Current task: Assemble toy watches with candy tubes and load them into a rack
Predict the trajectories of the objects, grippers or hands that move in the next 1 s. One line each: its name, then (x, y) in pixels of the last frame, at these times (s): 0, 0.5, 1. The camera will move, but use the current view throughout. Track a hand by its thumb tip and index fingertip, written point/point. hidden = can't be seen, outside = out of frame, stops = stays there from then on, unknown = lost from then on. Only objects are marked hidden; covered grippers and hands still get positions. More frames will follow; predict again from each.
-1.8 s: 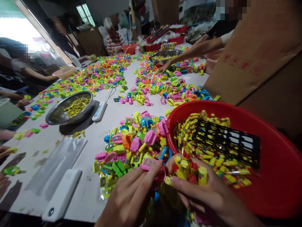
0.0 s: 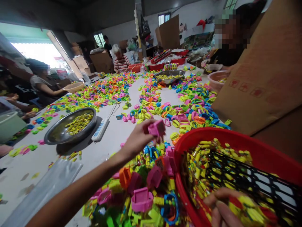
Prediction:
pink toy watch: (157, 129) (159, 217) outside
left hand: (159, 133)/(162, 129) outside/(158, 209) outside

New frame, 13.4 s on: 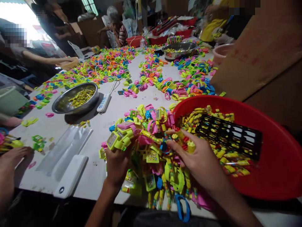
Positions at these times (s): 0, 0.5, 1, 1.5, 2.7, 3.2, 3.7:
bunch of yellow and red candy tubes: (183, 143) (172, 154) (180, 161) (176, 159) (179, 163) (177, 167) (177, 152)
bunch of lime and pink toy watches: hidden (115, 139) hidden hidden (124, 155) hidden hidden
right hand: (164, 140)/(165, 135) (149, 155)/(145, 142) (157, 157)/(149, 146) (157, 158)/(151, 152) (150, 153)/(143, 145) (149, 160)/(146, 149) (151, 141)/(149, 140)

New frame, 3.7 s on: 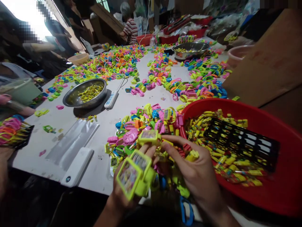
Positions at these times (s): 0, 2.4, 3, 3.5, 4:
bunch of yellow and red candy tubes: (189, 153) hidden hidden (188, 169) (181, 172)
bunch of lime and pink toy watches: hidden hidden (118, 143) (141, 151) (145, 155)

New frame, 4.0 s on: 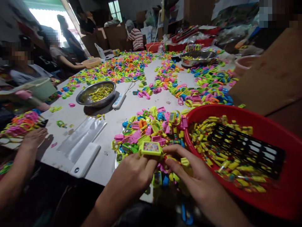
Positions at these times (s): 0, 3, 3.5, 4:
bunch of yellow and red candy tubes: hidden hidden (223, 150) (236, 155)
right hand: (165, 155)/(160, 152) (207, 156)/(207, 156) (216, 156)/(217, 153) (218, 140)/(216, 156)

